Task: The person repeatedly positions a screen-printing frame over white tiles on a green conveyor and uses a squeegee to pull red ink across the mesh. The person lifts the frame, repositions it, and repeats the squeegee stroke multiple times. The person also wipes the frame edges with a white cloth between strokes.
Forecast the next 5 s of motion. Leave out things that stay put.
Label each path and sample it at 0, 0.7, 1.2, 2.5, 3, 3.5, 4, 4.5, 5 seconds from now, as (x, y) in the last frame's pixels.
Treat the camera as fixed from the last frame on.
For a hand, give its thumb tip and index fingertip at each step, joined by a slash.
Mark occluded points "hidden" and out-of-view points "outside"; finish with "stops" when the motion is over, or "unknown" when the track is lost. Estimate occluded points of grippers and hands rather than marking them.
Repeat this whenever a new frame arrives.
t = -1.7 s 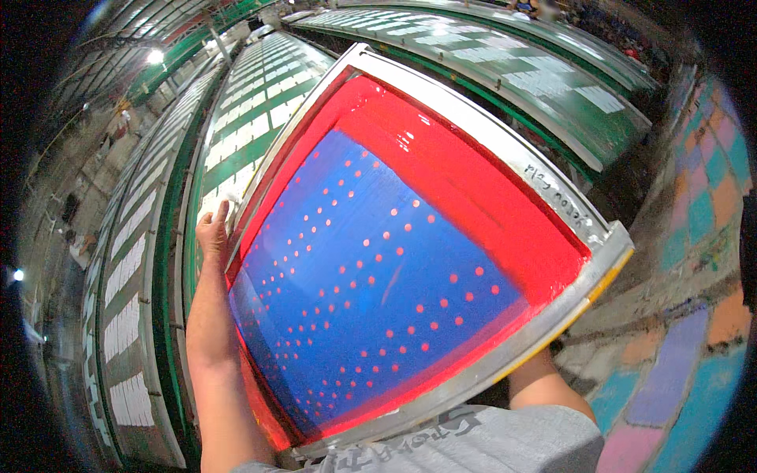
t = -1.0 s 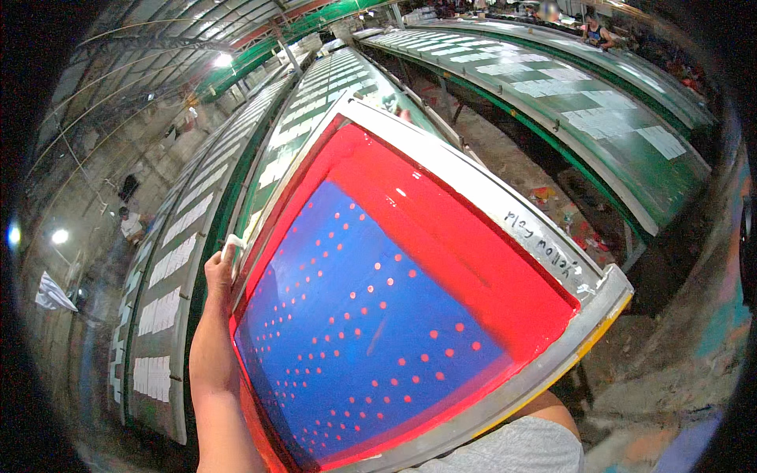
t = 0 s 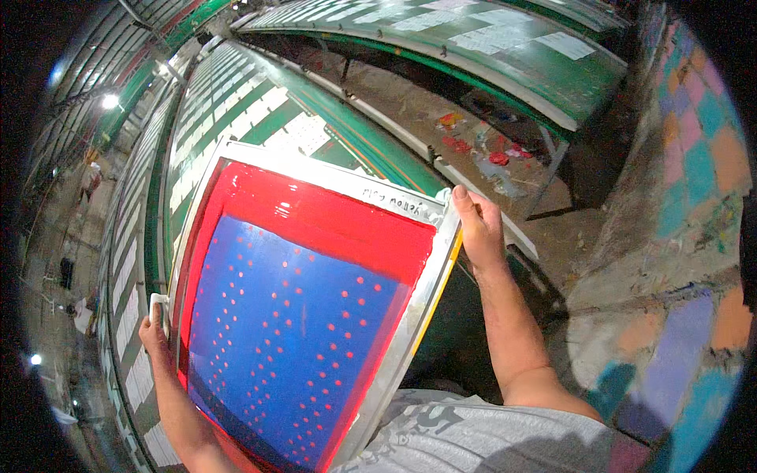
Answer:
screen-printing frame with blue mesh: (290, 317) (337, 325) (384, 275) (484, 159) (499, 136) (552, 87) (551, 52) (543, 41) (548, 37)
red ink-stained squeegee: (231, 452) (252, 442) (308, 425) (479, 296) (472, 233) (561, 135) (583, 103) (582, 85) (590, 79)
crumpled white cloth: (456, 201) (548, 328) (607, 212) (607, 80) hidden hidden hidden hidden hidden
left hand: (153, 303)/(159, 315) (199, 278)/(199, 284) (231, 250)/(229, 258) (364, 98)/(354, 122) (396, 73)/(388, 88) (451, 42)/(442, 50) (455, 14)/(448, 26) (460, 21)/(452, 32) (476, 27)/(468, 40)
right hand: (455, 188)/(443, 205) (555, 261)/(545, 250) (599, 192)/(593, 196) (603, 88)/(599, 87) (609, 165)/(593, 159) (615, 139)/(602, 141) (610, 75)/(597, 78) (597, 59)/(587, 50) (596, 40)/(585, 40)

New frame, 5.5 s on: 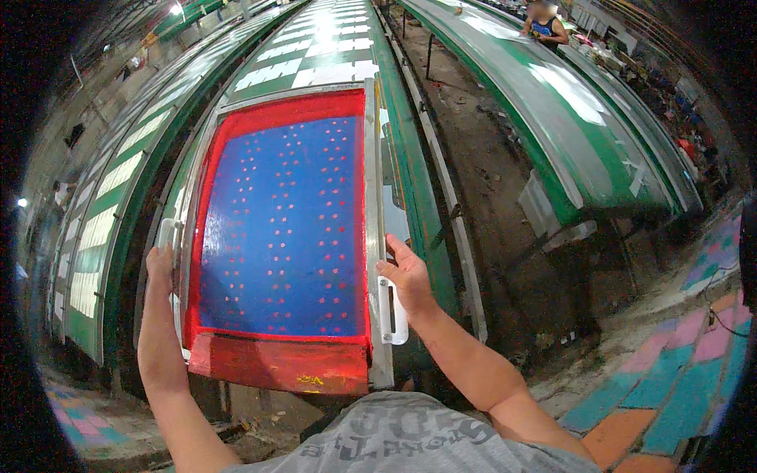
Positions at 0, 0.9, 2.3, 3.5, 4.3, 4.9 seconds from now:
screen-printing frame with blue mesh: (280, 225) (293, 265) (294, 260) (299, 243) (297, 262) (302, 255)
red ink-stained squeegee: (278, 363) (377, 382) (416, 259) (414, 236) (387, 236) (417, 238)
left hand: (167, 242)/(163, 247) (172, 359)/(185, 368) (307, 417)/(300, 415) (277, 398)/(259, 405) (244, 373)/(240, 373) (245, 376)/(237, 377)
right hand: (376, 264)/(379, 235) (402, 222)/(386, 205) (330, 171)/(314, 178) (439, 210)/(420, 215) (386, 208)/(379, 218) (422, 217)/(407, 232)

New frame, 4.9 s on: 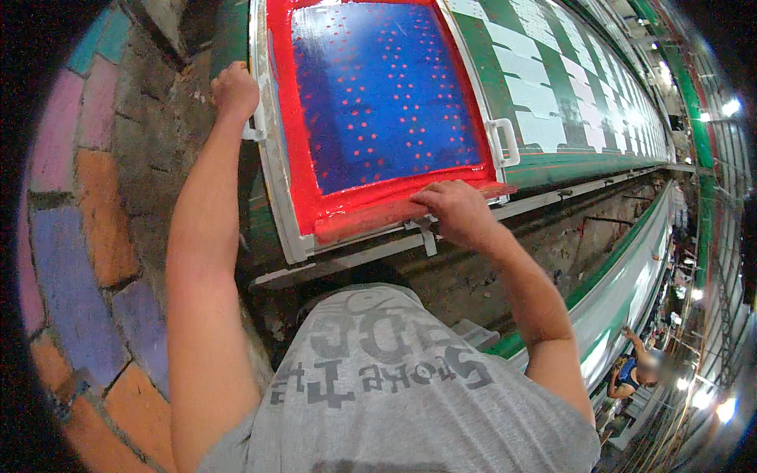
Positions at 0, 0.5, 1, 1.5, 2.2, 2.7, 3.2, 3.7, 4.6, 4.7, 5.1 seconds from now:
screen-printing frame with blue mesh: (381, 95) (379, 94) (365, 98) (362, 92) (363, 97) (364, 98) (376, 92) (344, 94) (392, 83) (395, 78) (480, 77)
red ink-stained squeegee: (412, 209) (411, 196) (385, 75) (358, 3) (363, 3) (394, 105) (416, 197) (435, 203) (405, 211) (408, 209) (490, 180)
left hand: (241, 71)/(239, 64) (238, 80)/(231, 66) (233, 90)/(227, 73) (234, 96)/(228, 76) (233, 97)/(228, 77) (231, 73)/(219, 69) (235, 115)/(227, 116) (210, 129)/(201, 134) (206, 133)/(205, 145) (205, 127)/(207, 137) (314, 76)/(306, 89)
right hand: (435, 212)/(417, 198) (426, 196)/(409, 177) (391, 77)/(384, 71) (372, 1)/outside (372, 2)/outside (406, 101)/(397, 95) (427, 203)/(411, 187) (474, 193)/(470, 167) (507, 146)/(505, 125) (514, 142)/(511, 121) (552, 131)/(551, 118)

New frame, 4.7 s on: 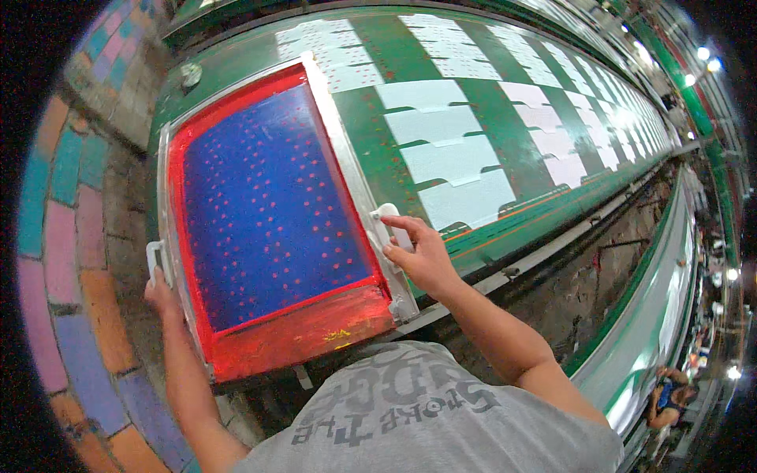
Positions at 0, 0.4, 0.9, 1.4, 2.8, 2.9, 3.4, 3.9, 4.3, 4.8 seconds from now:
screen-printing frame with blue mesh: (270, 207) (356, 171) (444, 159) (447, 157) (441, 170) (440, 168) (431, 166) (428, 165) (427, 164) (431, 171)
red ink-stained squeegee: (303, 335) (391, 290) (479, 263) (485, 258) (493, 256) (490, 248) (448, 148) (404, 89) (400, 74) (406, 84)
left hand: (157, 266)/(163, 271) (204, 225)/(209, 233) (305, 200)/(307, 212) (334, 196)/(324, 211) (341, 196)/(323, 190) (339, 200)/(321, 194) (338, 211)/(318, 205) (341, 220)/(320, 212) (343, 220)/(321, 213) (342, 214)/(320, 210)
right hand: (388, 249)/(385, 220) (471, 201)/(469, 182) (531, 193)/(527, 182) (541, 196)/(538, 181) (504, 257)/(490, 244) (500, 248)/(486, 235) (453, 148)/(446, 144) (418, 91)/(402, 86) (412, 73)/(397, 71) (417, 82)/(405, 80)

